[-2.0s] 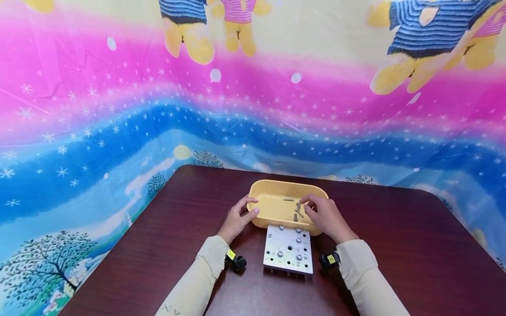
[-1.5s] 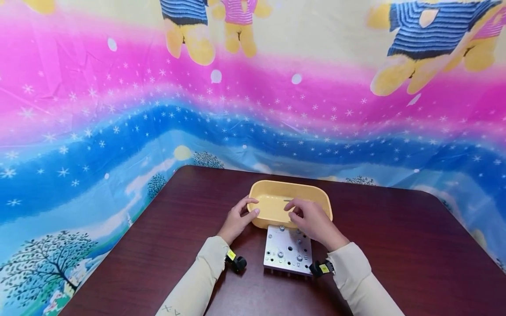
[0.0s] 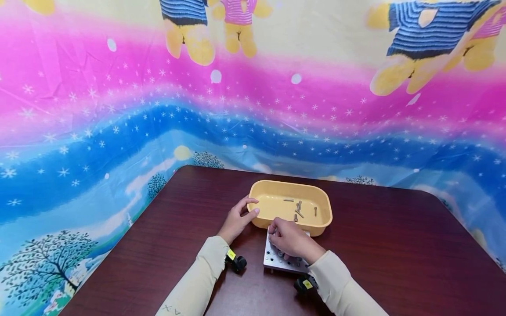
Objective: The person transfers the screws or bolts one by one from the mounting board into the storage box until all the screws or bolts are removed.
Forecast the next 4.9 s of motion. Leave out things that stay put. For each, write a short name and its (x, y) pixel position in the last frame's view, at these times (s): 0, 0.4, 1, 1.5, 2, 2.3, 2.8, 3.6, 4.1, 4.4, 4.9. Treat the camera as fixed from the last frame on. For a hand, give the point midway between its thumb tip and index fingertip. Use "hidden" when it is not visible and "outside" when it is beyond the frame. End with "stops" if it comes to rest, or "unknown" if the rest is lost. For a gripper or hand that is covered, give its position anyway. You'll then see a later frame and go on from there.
small metal screw: (270, 234) (270, 234) hidden hidden hidden hidden hidden (270, 234) (271, 232) (272, 230) (283, 218)
right hand: (273, 237) (273, 237) (273, 235) (272, 235) (272, 237) (272, 238) (273, 235) (273, 238) (272, 235) (273, 232) (285, 219)

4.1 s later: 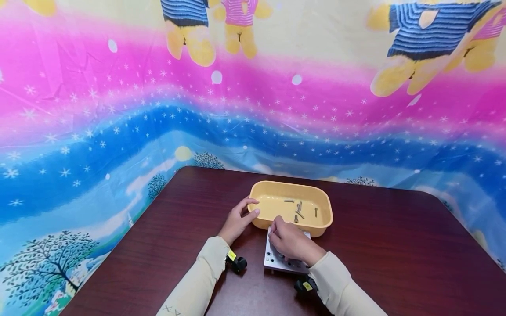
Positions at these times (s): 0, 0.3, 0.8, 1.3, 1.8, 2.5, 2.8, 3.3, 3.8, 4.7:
small metal screw: (271, 233) (272, 231) (284, 218) (299, 209) (304, 209) (302, 212) (302, 213) hidden hidden hidden
right hand: (273, 235) (274, 233) (286, 220) (303, 208) (308, 209) stops

